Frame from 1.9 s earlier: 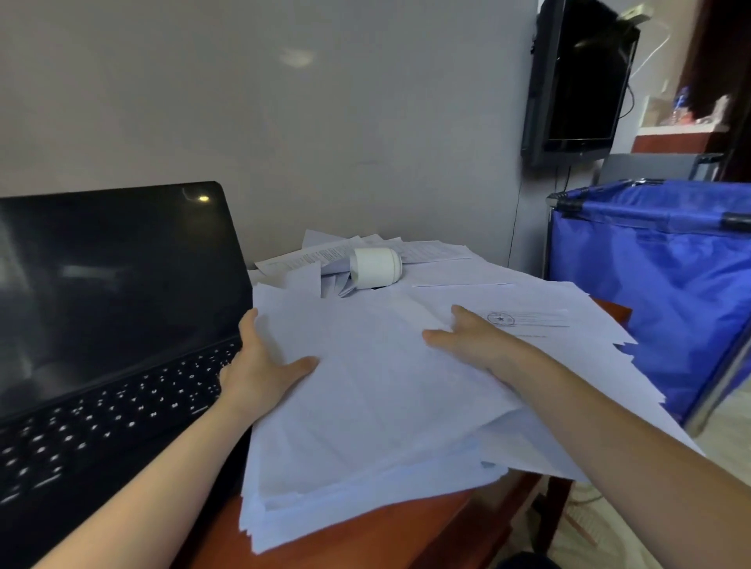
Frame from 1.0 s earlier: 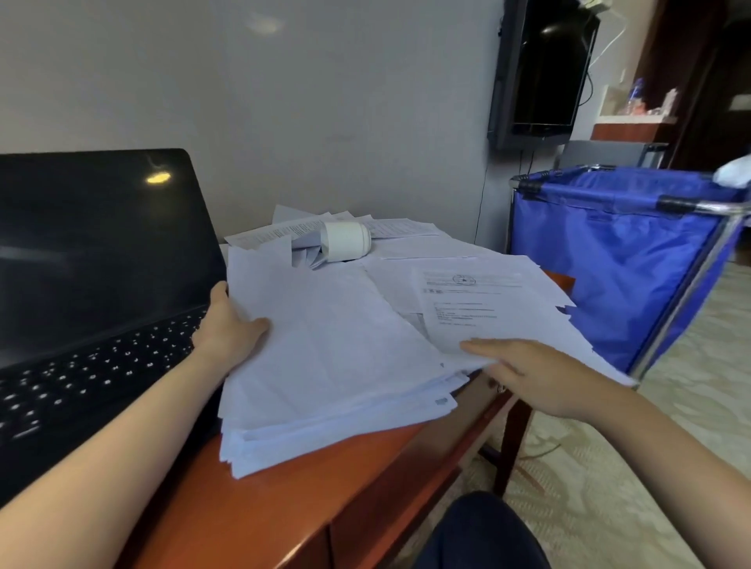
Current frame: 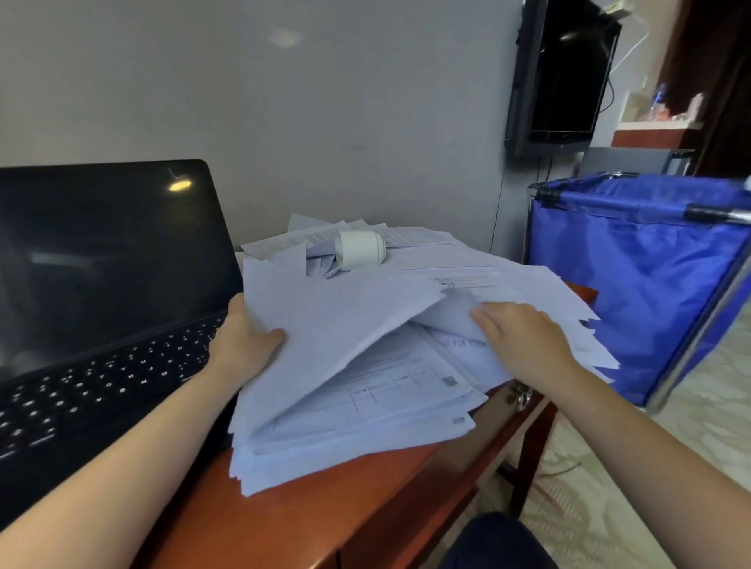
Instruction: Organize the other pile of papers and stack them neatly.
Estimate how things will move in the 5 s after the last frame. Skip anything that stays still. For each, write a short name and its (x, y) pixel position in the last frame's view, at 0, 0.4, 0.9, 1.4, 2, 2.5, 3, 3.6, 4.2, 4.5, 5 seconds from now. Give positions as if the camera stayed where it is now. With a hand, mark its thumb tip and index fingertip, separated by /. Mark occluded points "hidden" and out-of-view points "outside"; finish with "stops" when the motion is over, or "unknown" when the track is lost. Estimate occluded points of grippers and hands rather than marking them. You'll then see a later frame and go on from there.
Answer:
thick stack of white papers: (340, 370) (342, 363) (338, 383) (346, 376) (339, 372) (338, 389) (346, 377) (342, 374) (329, 378) (330, 376) (338, 370)
printed sheet with round stamp: (464, 305) (426, 247) (379, 341) (346, 348) (338, 347) (332, 379) hidden hidden hidden hidden hidden
white paper sheet: hidden hidden hidden (454, 300) (448, 310) (343, 291) (349, 354) (346, 350) hidden hidden hidden
white paper sheet: hidden hidden hidden hidden hidden hidden (459, 310) (437, 285) (341, 319) (336, 329) (337, 358)
left hand: (282, 331)/(249, 300) (284, 329)/(253, 301) (275, 317)/(260, 307) (261, 308)/(255, 320) (267, 314)/(253, 296) (261, 311)/(260, 314) (271, 324)/(252, 314) (259, 322)/(246, 309) (216, 282)/(239, 316) (208, 280)/(250, 316) (265, 324)/(243, 323)
right hand: (472, 309)/(484, 336) (483, 278)/(465, 272) (391, 343)/(392, 325) (417, 331)/(406, 333) (437, 311)/(437, 306) (367, 314)/(379, 337) (414, 327)/(425, 293) (470, 287)/(465, 289) (356, 307)/(354, 320) (385, 301)/(352, 321) (381, 316)/(383, 299)

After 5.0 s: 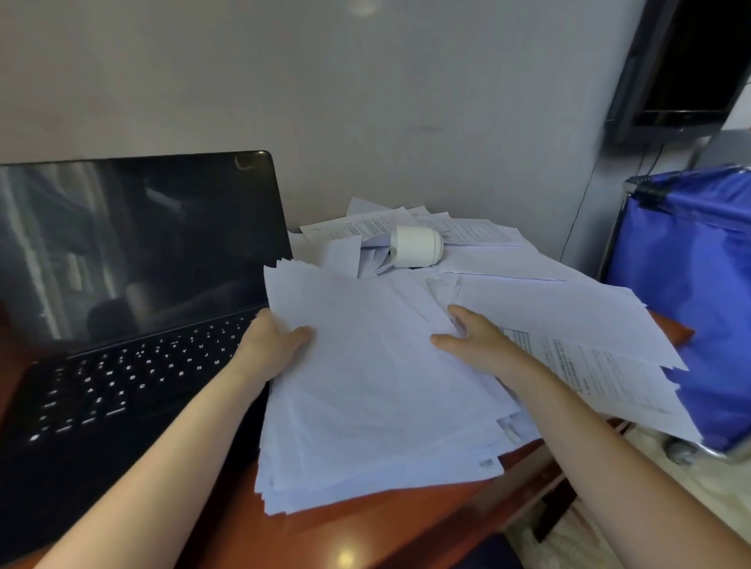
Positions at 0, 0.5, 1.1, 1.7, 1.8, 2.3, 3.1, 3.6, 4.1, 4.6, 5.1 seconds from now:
thick stack of white papers: (375, 381) (377, 325) (439, 239) (475, 225) (478, 203) (473, 230) (471, 224) (473, 228) (473, 229) (472, 232) (466, 233)
left hand: (310, 326)/(291, 319) (321, 279)/(307, 245) (386, 164)/(341, 135) (431, 108)/(400, 87) (438, 91)/(409, 55) (427, 96)/(396, 81) (398, 46)/(400, 80) (374, 76)/(379, 78) (381, 82)/(381, 101) (360, 78)/(371, 72) (379, 62)/(371, 86)
right hand: (426, 335)/(431, 313) (428, 291)/(433, 268) (525, 191)/(552, 136) (550, 149)/(573, 131) (560, 131)/(585, 112) (558, 147)/(588, 110) (576, 50)/(567, 88) (566, 69)/(557, 99) (570, 85)/(548, 89) (591, 83)/(579, 38) (517, 211)/(520, 208)

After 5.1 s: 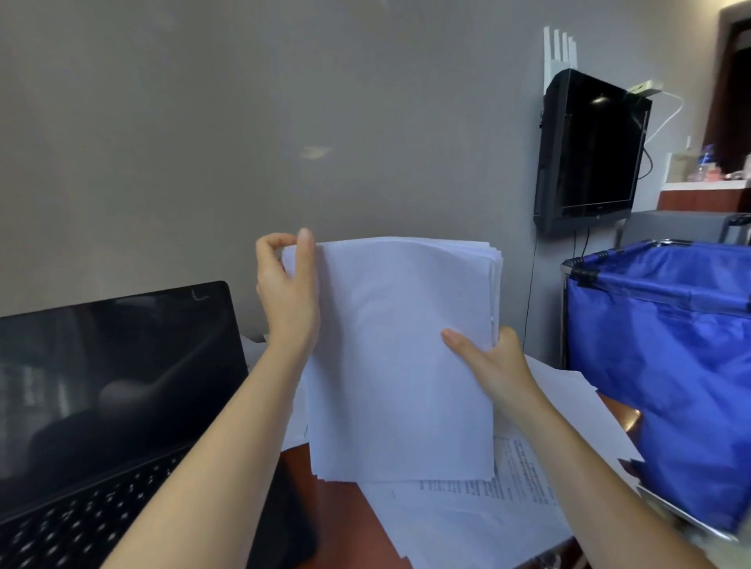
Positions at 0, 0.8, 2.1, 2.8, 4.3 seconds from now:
thick stack of white papers: (399, 358) (387, 354) outside outside outside
left hand: (306, 228)/(303, 242) (351, 355)/(342, 348) unknown
right hand: (444, 331)/(445, 329) (422, 370)/(423, 356) outside outside (302, 447)/(292, 436)

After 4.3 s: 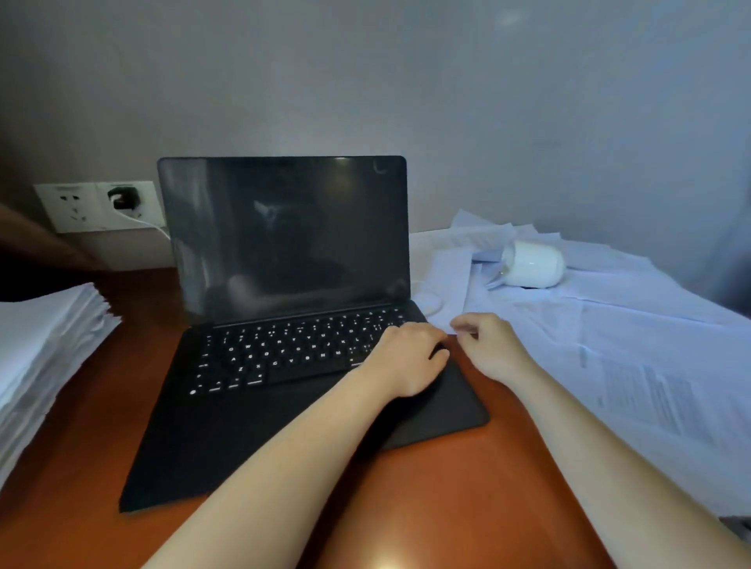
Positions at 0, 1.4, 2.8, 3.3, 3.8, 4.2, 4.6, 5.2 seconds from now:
loose bunch of white papers: (444, 272) (443, 250) (549, 318) hidden hidden hidden hidden hidden
thin stack of white papers: hidden hidden hidden (580, 315) (493, 335) (489, 333) (495, 333) (480, 363)
blank white paper sheet: hidden hidden hidden hidden (579, 315) (585, 323) (673, 283) (631, 324)
left hand: (442, 348)/(440, 350) (441, 290)/(434, 310) (535, 360)/(521, 331) (520, 332)/(471, 287) (444, 307)/(438, 301) (442, 304)/(441, 298) (438, 304)/(439, 297) (459, 326)/(464, 333)
right hand: (461, 335)/(449, 325) (463, 252)/(467, 251) (625, 338)/(648, 329) (673, 351)/(658, 345) (605, 328)/(626, 298) (612, 320)/(616, 322) outside (746, 394)/(746, 367)

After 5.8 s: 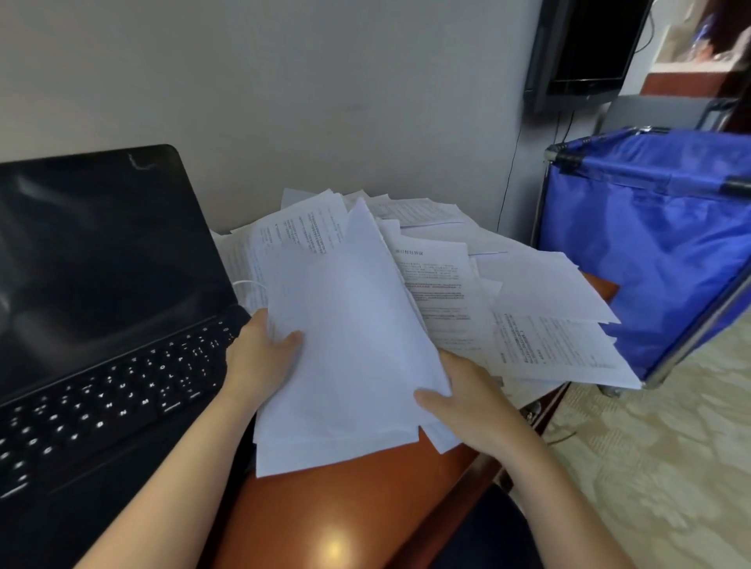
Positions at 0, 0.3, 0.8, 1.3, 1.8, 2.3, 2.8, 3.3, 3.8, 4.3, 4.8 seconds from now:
thin stack of white papers: (340, 358) (348, 347) (344, 354) (359, 371) (359, 353) (358, 374) (342, 359) (341, 427) (337, 386) (333, 366) (328, 363)
blank white paper sheet: (352, 334) (354, 330) (346, 336) (364, 353) (358, 336) (364, 375) (353, 359) hidden hidden hidden hidden
printed form with table and QR code: (437, 299) (437, 299) (437, 299) (437, 299) (437, 299) (436, 307) (451, 267) (384, 305) (335, 379) (330, 359) (326, 356)
white paper sheet: hidden hidden hidden hidden hidden hidden hidden hidden (422, 289) (407, 283) (420, 240)
left hand: (304, 325)/(288, 322) (291, 324)/(288, 313) (291, 335)/(285, 322) (283, 322)/(280, 338) (248, 332)/(260, 338) (282, 324)/(273, 327) (260, 317)/(257, 317) (266, 326)/(269, 339) (274, 318)/(272, 326) (254, 314)/(253, 315) (247, 316)/(257, 318)
right hand: (414, 383)/(400, 354) (440, 350)/(426, 325) (399, 373)/(391, 359) (449, 376)/(423, 330) (454, 372)/(421, 341) (459, 347)/(468, 339) (508, 298)/(497, 302) (461, 313)/(447, 315) (418, 345)/(409, 353) (418, 292)/(421, 290) (491, 261)/(474, 259)

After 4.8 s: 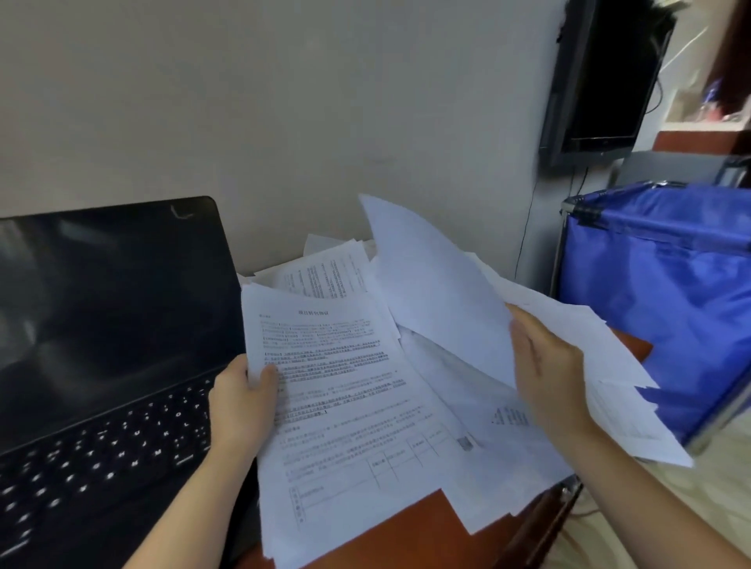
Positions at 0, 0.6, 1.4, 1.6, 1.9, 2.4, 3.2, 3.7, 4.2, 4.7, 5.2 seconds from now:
thin stack of white papers: (346, 417) (345, 422) (323, 392) (322, 393) (326, 396) (302, 387) (299, 387) (318, 401) (313, 394) (314, 392) (305, 494)
white paper sheet: (446, 293) (350, 398) (327, 385) hidden hidden hidden hidden hidden hidden hidden hidden
bunch of text-printed sheets: (329, 276) (329, 276) (376, 298) (376, 293) (392, 284) (370, 298) (417, 269) (423, 322) (417, 272) (488, 266) (378, 381)
left hand: (267, 363)/(277, 365) (284, 373)/(276, 362) (234, 364)/(233, 379) (232, 365)/(233, 378) (229, 368)/(225, 383) (212, 363)/(213, 375) (205, 363)/(206, 377) (229, 365)/(233, 378) (225, 361)/(234, 368) (227, 360)/(233, 362) (262, 365)/(271, 383)
right hand: (519, 318)/(501, 314) (404, 472)/(379, 437) (394, 332)/(398, 328) (392, 330)/(395, 320) (408, 327)/(408, 317) (386, 323)/(398, 317) (475, 282)/(484, 281) (484, 346)/(478, 335) (439, 322)/(444, 316) (540, 294)/(554, 281) (448, 341)/(445, 329)

